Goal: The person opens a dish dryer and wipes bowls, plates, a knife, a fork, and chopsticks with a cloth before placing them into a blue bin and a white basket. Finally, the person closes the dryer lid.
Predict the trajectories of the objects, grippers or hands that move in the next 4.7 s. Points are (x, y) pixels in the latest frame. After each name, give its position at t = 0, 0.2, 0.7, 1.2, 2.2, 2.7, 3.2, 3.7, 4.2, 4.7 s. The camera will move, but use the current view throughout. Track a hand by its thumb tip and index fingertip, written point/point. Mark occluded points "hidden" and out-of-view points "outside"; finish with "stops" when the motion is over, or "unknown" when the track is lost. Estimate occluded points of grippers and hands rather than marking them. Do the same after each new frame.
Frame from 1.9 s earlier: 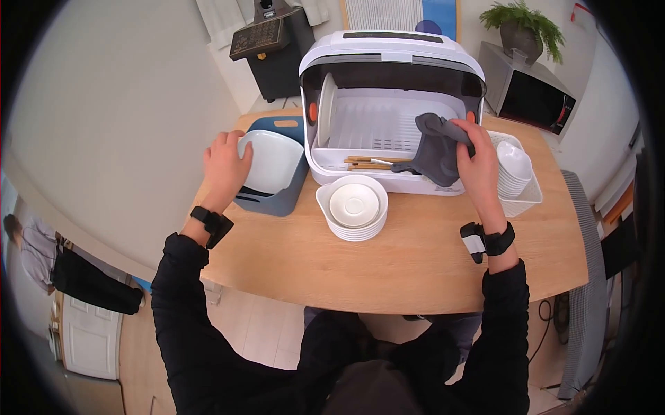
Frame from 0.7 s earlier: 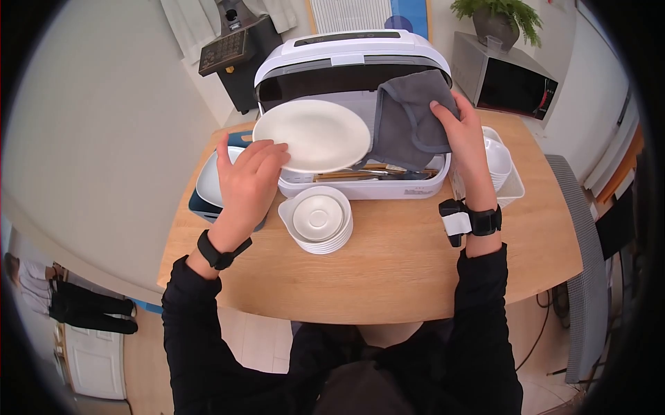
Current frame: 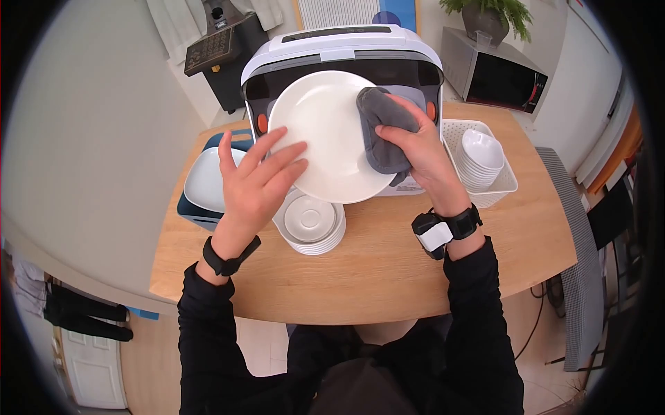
gray cloth: (382, 130) (392, 124) (372, 124) (365, 133) (401, 117) (348, 145) (422, 138) (374, 137) (417, 129) (378, 142)
round white plate: (332, 136) (337, 128) (314, 135) (305, 136) (340, 134) (311, 152) (340, 122) (334, 144) (345, 123) (329, 150)
left hand: (282, 167)/(296, 160) (271, 142)/(273, 111) (276, 122)/(273, 113) (259, 125)/(259, 114) (268, 155)/(282, 126) (261, 165)/(273, 137) (285, 144)/(273, 118) (281, 160)/(303, 133) (303, 147)/(296, 125) (279, 166)/(296, 144)
right hand: (379, 130)/(377, 98) (386, 122)/(389, 88) (370, 135)/(378, 79) (357, 146)/(362, 115) (398, 126)/(406, 94) (364, 161)/(354, 138) (398, 133)/(420, 96) (386, 140)/(374, 120) (398, 126)/(409, 93) (386, 149)/(374, 126)

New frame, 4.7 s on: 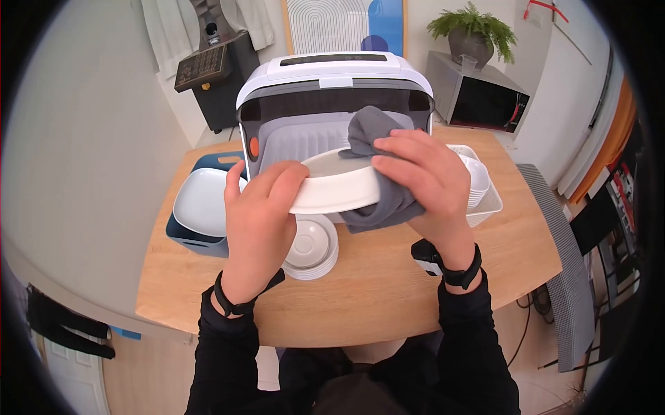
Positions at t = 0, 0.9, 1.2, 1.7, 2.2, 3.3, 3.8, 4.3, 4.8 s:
gray cloth: (382, 174) (402, 169) (404, 161) (385, 140) (339, 188) (379, 140) (372, 160) (360, 162) (370, 155)
round white plate: (335, 182) (347, 168) (354, 161) (331, 171) (323, 152) (332, 162) (333, 187) (358, 213) (357, 216)
left hand: (281, 195)/(300, 174) (286, 182)/(293, 158) (299, 178)/(308, 154) (300, 177)/(298, 150) (275, 168)/(276, 149) (309, 177)/(304, 152) (321, 201)/(344, 187) (346, 235)/(364, 234) (344, 240)/(360, 240)
right hand: (388, 181)/(381, 160) (398, 164)/(404, 138) (398, 158)/(406, 130) (391, 152)/(410, 117) (338, 221)/(315, 210) (397, 155)/(384, 132) (401, 180)/(375, 165) (388, 172)/(358, 164) (393, 174)/(366, 163)

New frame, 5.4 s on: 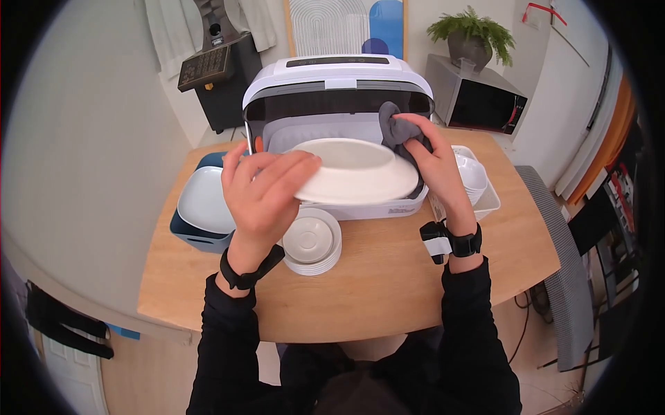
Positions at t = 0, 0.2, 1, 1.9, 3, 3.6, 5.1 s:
gray cloth: (398, 133) (372, 176) (368, 210) (380, 189) (401, 162) (405, 167) (399, 177)
round white plate: (350, 171) (323, 127) (339, 139) (331, 161) (183, 168) (212, 185) (214, 198)
left hand: (297, 172)/(313, 161) (280, 140)/(271, 128) (300, 162)/(275, 138) (299, 176)/(295, 158) (160, 170)/(161, 174) (192, 181)/(193, 184) (195, 197)/(182, 205)
right hand: (407, 141)/(395, 120) (387, 144)/(379, 124) (378, 173)/(388, 139) (372, 158)/(381, 135) (393, 136)/(402, 121) (396, 148)/(403, 132) (392, 159)/(401, 142)

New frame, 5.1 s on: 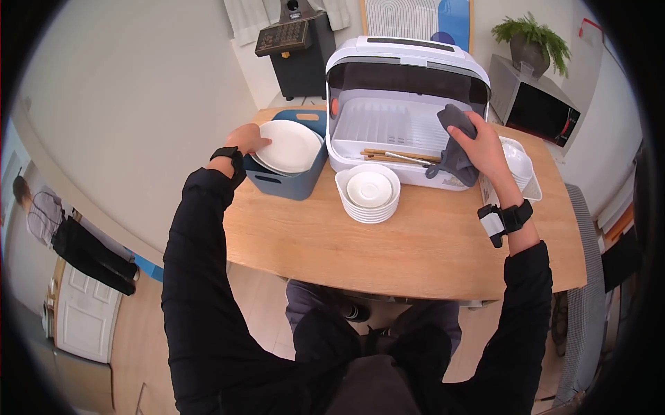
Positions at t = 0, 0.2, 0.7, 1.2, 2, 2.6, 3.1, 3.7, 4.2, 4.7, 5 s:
gray cloth: (455, 146) (456, 148) (459, 150) (480, 134) (490, 155) (457, 125) (433, 130) (447, 125) (423, 132) (412, 156) (419, 157)
metal table knife: hidden hidden hidden (422, 163) (434, 163) (424, 113) (424, 128) (423, 148) (406, 113) stops
left hand: (268, 142)/(254, 148) (269, 143)/(253, 150) (263, 146)/(250, 151) (366, 142)/(365, 138) (406, 162)/(403, 159) (414, 126)/(410, 127) (416, 141)/(414, 139) (410, 154)/(405, 153) (405, 131)/(405, 127) (400, 141)/(408, 138) (406, 135)/(411, 132)
right hand: (451, 129)/(459, 117) (453, 129)/(461, 119) (455, 131)/(462, 121) (483, 110)/(490, 99) (488, 135)/(493, 130) (478, 110)/(474, 111) (434, 121)/(438, 122) (463, 115)/(467, 115) (421, 132)/(415, 130) (413, 158)/(419, 141) (421, 162)/(428, 142)

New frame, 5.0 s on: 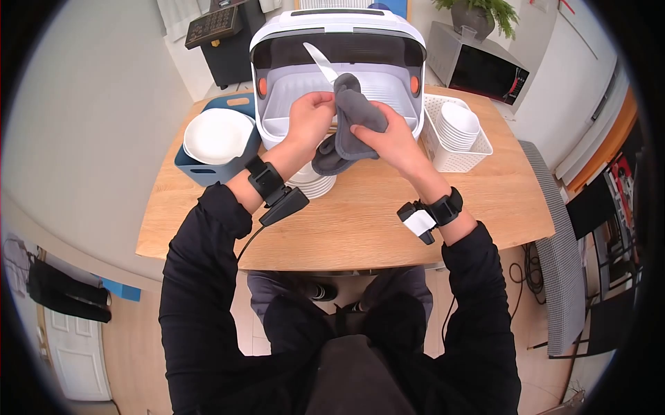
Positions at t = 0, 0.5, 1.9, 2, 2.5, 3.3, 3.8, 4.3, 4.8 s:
gray cloth: (351, 122) (347, 124) (370, 78) (372, 73) (351, 79) (382, 91) (392, 108) stops
metal table knife: (332, 80) (328, 84) (347, 99) (352, 90) (335, 92) (243, 107) (209, 112) (223, 129) (230, 137)
left hand: (335, 102)/(341, 99) (335, 98)/(346, 99) (334, 111)/(333, 101) (321, 112)/(319, 107) (312, 107)/(310, 102) (200, 132)/(198, 130) (182, 140)/(182, 144) (206, 138)/(203, 144) (213, 148)/(211, 153)
right hand: (353, 127)/(359, 106) (350, 124)/(343, 117) (373, 72)/(376, 64) (376, 67)/(379, 60) (354, 72)/(354, 69) (386, 81)/(391, 77) (403, 95)/(401, 99) stops

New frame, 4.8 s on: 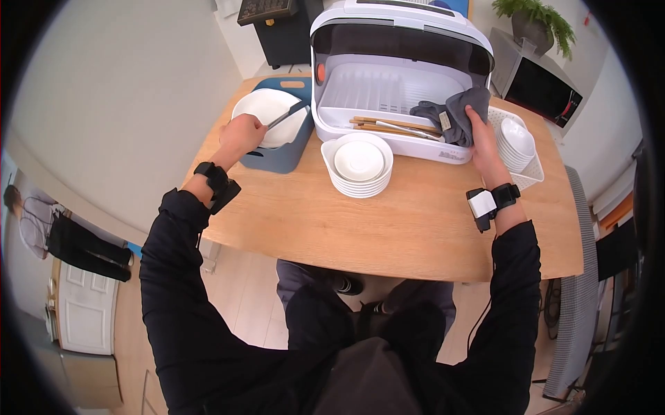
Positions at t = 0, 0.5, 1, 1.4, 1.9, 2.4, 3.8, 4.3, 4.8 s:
gray cloth: (455, 115) (456, 116) (455, 116) (455, 115) (471, 92) (489, 108) (400, 125) (397, 126) (420, 134)
metal fork: (407, 130) (407, 130) (407, 130) (407, 130) (407, 130) (430, 135) (370, 122) (372, 117) (374, 111)
left hand: (263, 129)/(259, 134) (272, 137)/(264, 140) (278, 143)/(269, 143) (277, 141)/(269, 139) (372, 112)/(371, 110) (399, 131)/(397, 127) (340, 118)/(360, 107) (349, 116)/(362, 105) (324, 113)/(345, 107)
right hand: (467, 105)/(463, 108) (468, 106)/(464, 109) (468, 105)/(463, 110) (469, 105)/(463, 110) (483, 83)/(484, 83) (500, 100)/(500, 98) (423, 124)/(405, 107) (422, 116)/(405, 101) (444, 125)/(429, 111)

